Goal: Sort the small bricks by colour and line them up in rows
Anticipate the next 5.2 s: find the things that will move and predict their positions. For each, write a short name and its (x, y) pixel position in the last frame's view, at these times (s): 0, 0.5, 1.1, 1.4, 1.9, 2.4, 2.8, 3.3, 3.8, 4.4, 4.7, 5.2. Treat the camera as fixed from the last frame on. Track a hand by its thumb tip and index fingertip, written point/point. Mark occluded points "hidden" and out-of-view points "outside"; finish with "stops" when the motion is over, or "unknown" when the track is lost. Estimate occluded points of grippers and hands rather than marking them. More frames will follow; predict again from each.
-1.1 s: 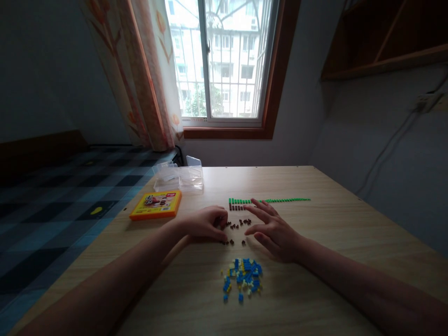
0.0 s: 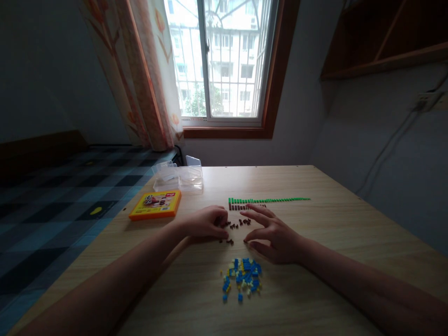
small brown brick: (246, 243) (248, 234) (249, 232) (250, 224) (253, 226) (269, 210) (268, 208) (267, 205) stops
small brown brick: hidden hidden hidden hidden hidden hidden hidden hidden hidden (256, 219) (271, 211) (271, 206)
left hand: (229, 238)/(219, 227) (231, 219)/(219, 218) (229, 220)/(215, 216) stops
right hand: (252, 244)/(246, 243) (252, 233)/(252, 235) (252, 232)/(250, 233) (258, 223)/(250, 225) (260, 227)/(252, 228) (271, 208)/(269, 211) (273, 209)/(268, 210) (271, 208)/(265, 206) (272, 207)/(265, 206) (261, 221)/(255, 224) (275, 212)/(270, 216) (276, 207)/(271, 209)

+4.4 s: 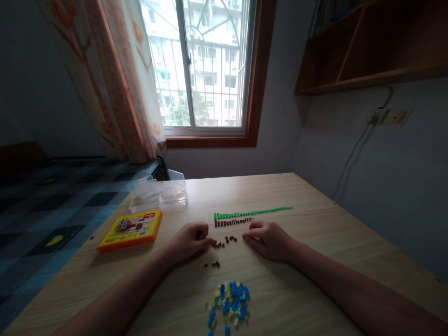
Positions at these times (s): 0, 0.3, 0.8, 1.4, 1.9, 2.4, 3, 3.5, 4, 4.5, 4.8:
small brown brick: (244, 236) (258, 225) (258, 220) stops
right hand: (248, 239)/(243, 242) (262, 227)/(258, 230) (262, 220)/(258, 222) (261, 220)/(257, 223) (261, 219)/(258, 223) (260, 219)/(256, 219) (259, 218)/(255, 220) (258, 218)/(255, 220) (259, 219)/(256, 220) (257, 221)/(255, 221) (243, 246)/(236, 242)

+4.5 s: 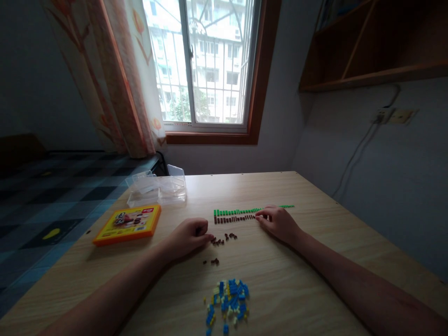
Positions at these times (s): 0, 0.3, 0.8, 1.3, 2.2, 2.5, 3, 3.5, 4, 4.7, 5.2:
small brown brick: (236, 236) (236, 236) (247, 243) (249, 237) (260, 216) stops
small brown brick: hidden (232, 235) (232, 235) (232, 235) (232, 235) (232, 235) (232, 235) (266, 223) (263, 217) stops
right hand: (257, 218)/(255, 219) (243, 243)/(236, 240) (251, 241)/(249, 245) (252, 238)/(251, 241) (262, 216)/(260, 218) (260, 216)/(258, 214) (241, 243)/(234, 241) (269, 224)/(270, 231) (267, 218)/(263, 220) (264, 219)/(257, 219) (241, 245)/(231, 238)

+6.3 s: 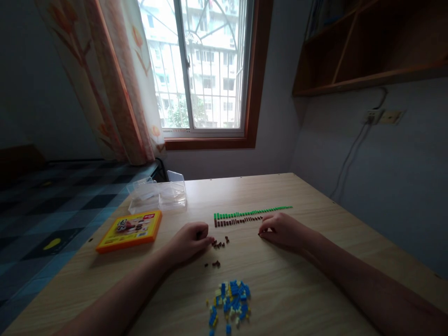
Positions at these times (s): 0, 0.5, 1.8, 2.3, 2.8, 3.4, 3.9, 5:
small brown brick: (260, 234) (266, 217) stops
small brown brick: (227, 242) (227, 242) (228, 242) (248, 245) (250, 244) (268, 218) stops
right hand: (263, 235)/(261, 238) (268, 216)/(266, 220) (238, 254)/(227, 244) (251, 246)/(249, 251) (254, 243)/(252, 248) (270, 218)/(269, 221) (269, 215)/(267, 219) (238, 251)/(229, 243)

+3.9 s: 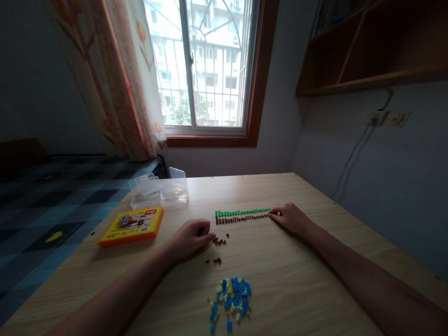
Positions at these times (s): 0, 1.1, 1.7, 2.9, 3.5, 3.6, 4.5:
small brown brick: (227, 235) (228, 237) (259, 239) (271, 215) stops
small brown brick: hidden (224, 242) (224, 242) (224, 242) (224, 242) (224, 242) (254, 240)
right hand: (270, 214)/(268, 218) (239, 248)/(230, 240) (262, 237)/(263, 238) (272, 214)/(269, 216) (257, 225)/(250, 221) (247, 244)/(237, 237) (254, 240)/(254, 245)

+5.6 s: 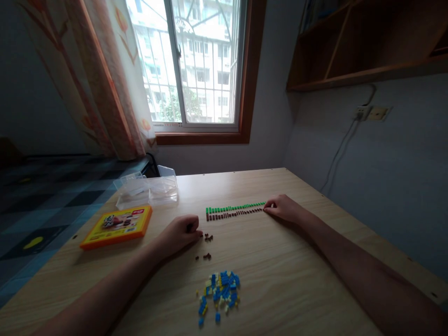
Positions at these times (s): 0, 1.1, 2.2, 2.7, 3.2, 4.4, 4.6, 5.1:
small brown brick: (211, 236) (211, 236) (274, 215) (267, 208) stops
small brown brick: hidden hidden hidden hidden hidden (237, 231) (271, 224) (270, 207)
left hand: (201, 234)/(189, 232) (202, 232)/(191, 231) (202, 231)/(191, 230) (203, 231)/(191, 230) (204, 230)/(192, 231) (206, 222)/(192, 230) stops
right hand: (265, 209)/(264, 211) (231, 243)/(222, 237) (277, 213)/(272, 217) (270, 207)/(267, 211) (271, 206)/(266, 208) (242, 233)/(238, 234) (273, 223)/(270, 225) (270, 206)/(268, 208)

